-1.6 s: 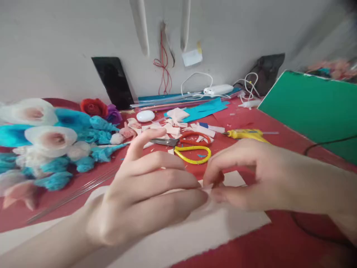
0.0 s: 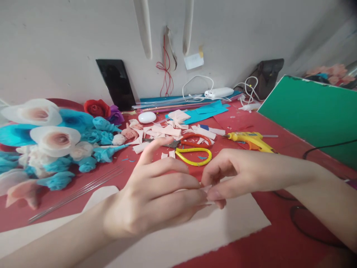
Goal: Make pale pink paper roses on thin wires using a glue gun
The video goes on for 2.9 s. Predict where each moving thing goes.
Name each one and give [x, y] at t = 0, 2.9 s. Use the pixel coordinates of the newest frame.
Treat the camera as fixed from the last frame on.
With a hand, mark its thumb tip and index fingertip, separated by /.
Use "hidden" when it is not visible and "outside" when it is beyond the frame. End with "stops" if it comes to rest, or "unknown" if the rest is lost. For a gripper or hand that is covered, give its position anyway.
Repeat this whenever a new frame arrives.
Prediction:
pale pink paper rosebud on a thin wire: [206, 194] [192, 172]
left hand: [207, 192]/[204, 198] [186, 171]/[189, 178]

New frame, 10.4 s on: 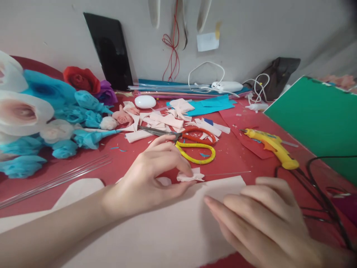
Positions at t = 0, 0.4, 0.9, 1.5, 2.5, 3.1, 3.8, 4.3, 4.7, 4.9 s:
pale pink paper rosebud on a thin wire: [191, 176] [190, 175] [190, 177] [191, 180] [190, 174] [192, 176] [198, 160] [203, 165] [198, 156] [197, 155]
left hand: [192, 176]/[190, 182] [192, 175]/[187, 181] [194, 178]/[191, 184] [189, 177]/[189, 184] [191, 178]/[191, 183] [193, 184]/[194, 184] [203, 183]/[205, 153] [218, 183]/[227, 182] [206, 169]/[211, 177] [207, 167]/[211, 176]

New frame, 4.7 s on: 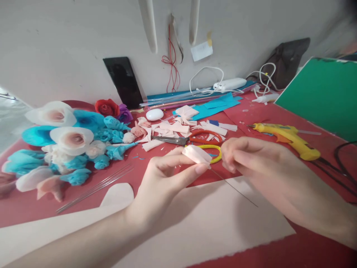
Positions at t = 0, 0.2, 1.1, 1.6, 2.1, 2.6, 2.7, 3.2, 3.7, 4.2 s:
pale pink paper rosebud on a thin wire: [198, 156] [197, 155] [197, 159] [198, 160] [197, 161] [195, 157] [197, 159] [200, 157] [155, 112] [168, 124]
left hand: [206, 165]/[210, 172] [206, 163]/[210, 170] [203, 164]/[201, 176] [203, 166]/[203, 176] [206, 171]/[203, 178] [207, 166]/[207, 173] [209, 170]/[212, 176] [208, 167]/[209, 179] [167, 116]/[167, 130] [177, 129]/[175, 142]
right hand: [229, 152]/[230, 163] [234, 145]/[243, 165] [232, 126]/[228, 140] [229, 139]/[226, 142] [234, 125]/[230, 137] [227, 139]/[220, 142] [220, 155]/[218, 172] [210, 181]/[212, 193] [220, 170]/[224, 180] [231, 144]/[230, 136]

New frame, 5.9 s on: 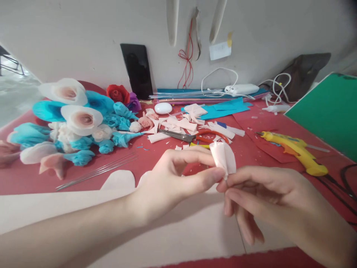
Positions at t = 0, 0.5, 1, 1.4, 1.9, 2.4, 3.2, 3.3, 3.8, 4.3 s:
left hand: [224, 173]/[228, 185] [224, 172]/[233, 180] [225, 174]/[229, 187] [227, 176]/[226, 192] [224, 176]/[230, 189] [223, 175]/[228, 183] [222, 177]/[230, 189] [225, 180]/[233, 191] [227, 171]/[231, 181] [230, 177]/[239, 184]
right hand: [220, 190]/[220, 200] [221, 187]/[223, 202] [219, 186]/[218, 196] [218, 189]/[221, 203] [218, 189]/[218, 204] [217, 188]/[216, 201] [220, 188]/[219, 204] [218, 189]/[217, 205] [248, 180]/[248, 183] [247, 184]/[235, 180]

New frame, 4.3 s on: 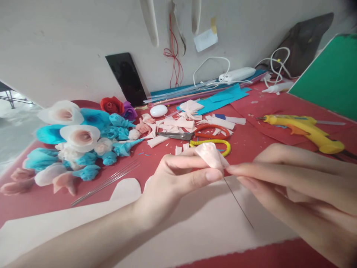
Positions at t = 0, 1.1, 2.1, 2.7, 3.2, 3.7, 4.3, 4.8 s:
pale pink paper rosebud on a thin wire: [211, 156] [210, 157] [209, 156] [210, 156] [206, 154] [207, 158] [207, 163] [207, 163]
left hand: [223, 174]/[232, 181] [220, 173]/[226, 180] [214, 152]/[222, 163] [222, 173]/[229, 179] [220, 168]/[219, 176] [223, 175]/[222, 180] [221, 181]/[229, 185] [223, 182]/[229, 186]
right hand: [244, 178]/[230, 176] [225, 162]/[225, 171] [239, 175]/[231, 180] [230, 170]/[220, 174] [234, 164]/[220, 168] [220, 176]/[213, 178] [220, 187]/[212, 195] [220, 186]/[212, 193]

